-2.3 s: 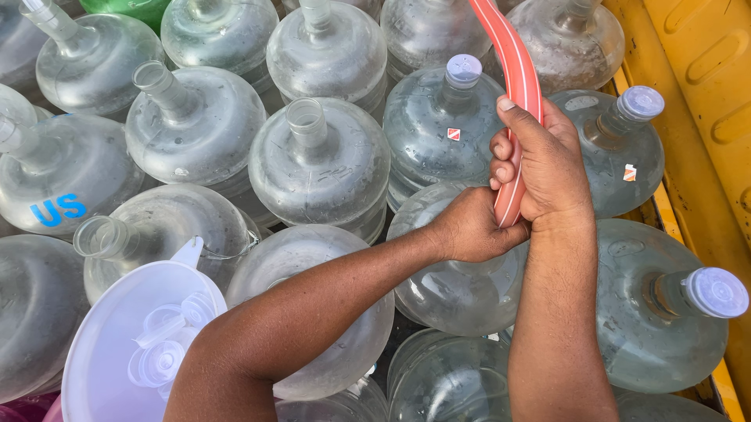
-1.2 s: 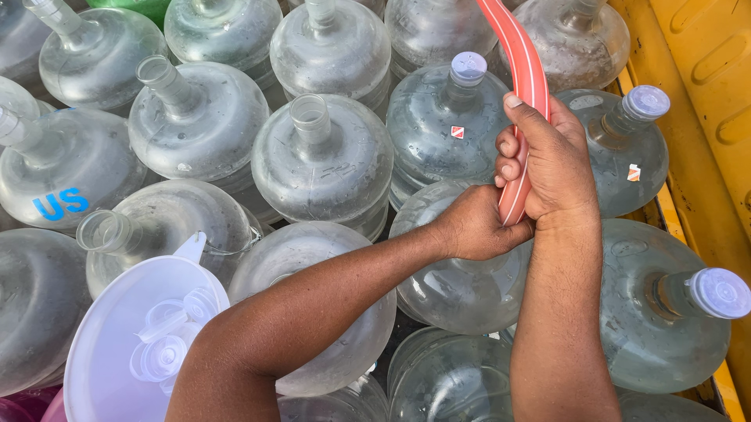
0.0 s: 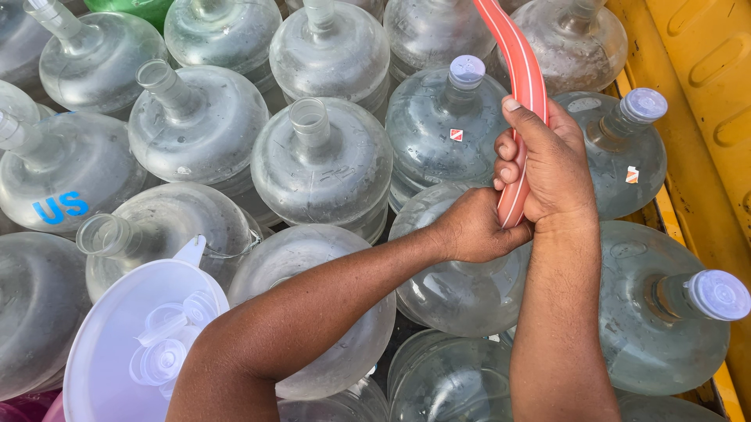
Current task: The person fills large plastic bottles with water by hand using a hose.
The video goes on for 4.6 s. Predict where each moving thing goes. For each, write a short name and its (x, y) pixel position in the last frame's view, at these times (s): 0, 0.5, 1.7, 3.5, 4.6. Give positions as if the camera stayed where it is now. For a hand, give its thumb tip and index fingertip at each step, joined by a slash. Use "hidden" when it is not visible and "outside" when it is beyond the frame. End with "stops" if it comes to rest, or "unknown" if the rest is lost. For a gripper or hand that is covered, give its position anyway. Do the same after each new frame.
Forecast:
red hose with white stripes: (528, 97) (529, 96) (529, 99) hidden (556, 129)
left hand: (532, 235)/(522, 224) (531, 235)/(520, 227) (531, 235)/(522, 225) (454, 205)/(440, 199) (557, 248)/(554, 237)
right hand: (511, 99)/(509, 97) (511, 101)/(510, 96) (509, 100)/(509, 97) (315, 123)/(328, 121) (540, 114)/(533, 110)

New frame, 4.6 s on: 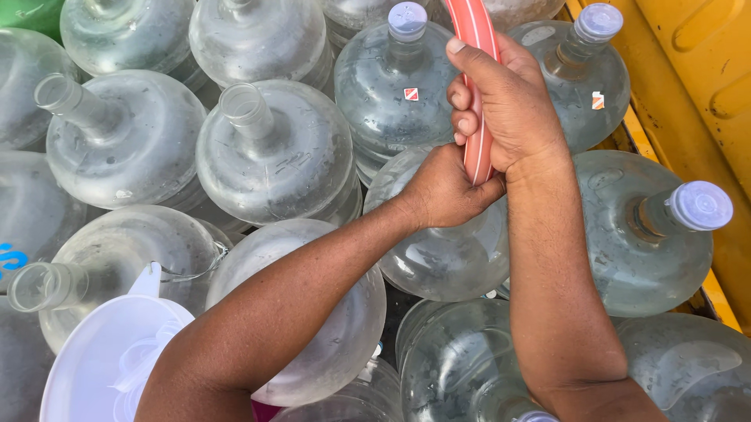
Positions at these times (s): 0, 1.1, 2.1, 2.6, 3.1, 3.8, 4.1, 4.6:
red hose with white stripes: (479, 56) (480, 26) stops
left hand: (504, 184)/(501, 173) (501, 178)/(495, 165) (510, 175)/(501, 159) (506, 171)/(495, 155) stops
right hand: (454, 41)/(450, 39) (463, 29)/(461, 38) (455, 60)/(456, 38) (448, 48)/(450, 25) (445, 52)/(447, 43) (454, 41)/(456, 43) stops

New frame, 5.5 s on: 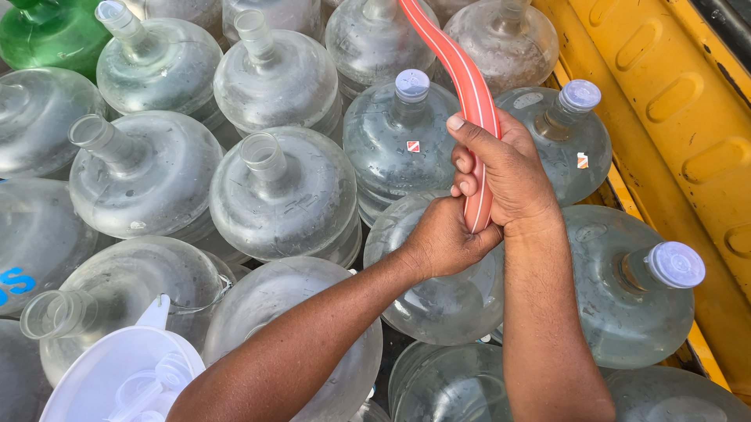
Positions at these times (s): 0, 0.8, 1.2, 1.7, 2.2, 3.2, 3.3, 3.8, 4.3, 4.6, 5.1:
right hand: (455, 120)/(460, 118) (457, 120)/(459, 117) (476, 102)/(458, 122) (467, 108)/(457, 123) (463, 109)/(456, 122) (464, 110)/(461, 119) (466, 110)/(461, 119) (468, 124)/(458, 114) (459, 133)/(456, 109) (472, 120)/(464, 102) (459, 112)/(459, 112)

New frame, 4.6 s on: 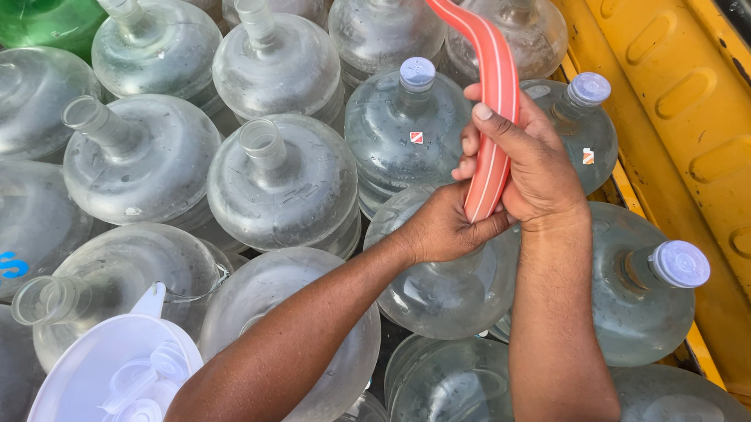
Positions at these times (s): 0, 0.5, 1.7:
red hose with white stripes: (500, 94) (497, 97) (488, 108)
left hand: (511, 220)/(511, 206) (509, 225)/(507, 210) (362, 258)/(354, 209)
right hand: (482, 110)/(475, 91) (470, 101)/(469, 102) (460, 108)/(465, 109)

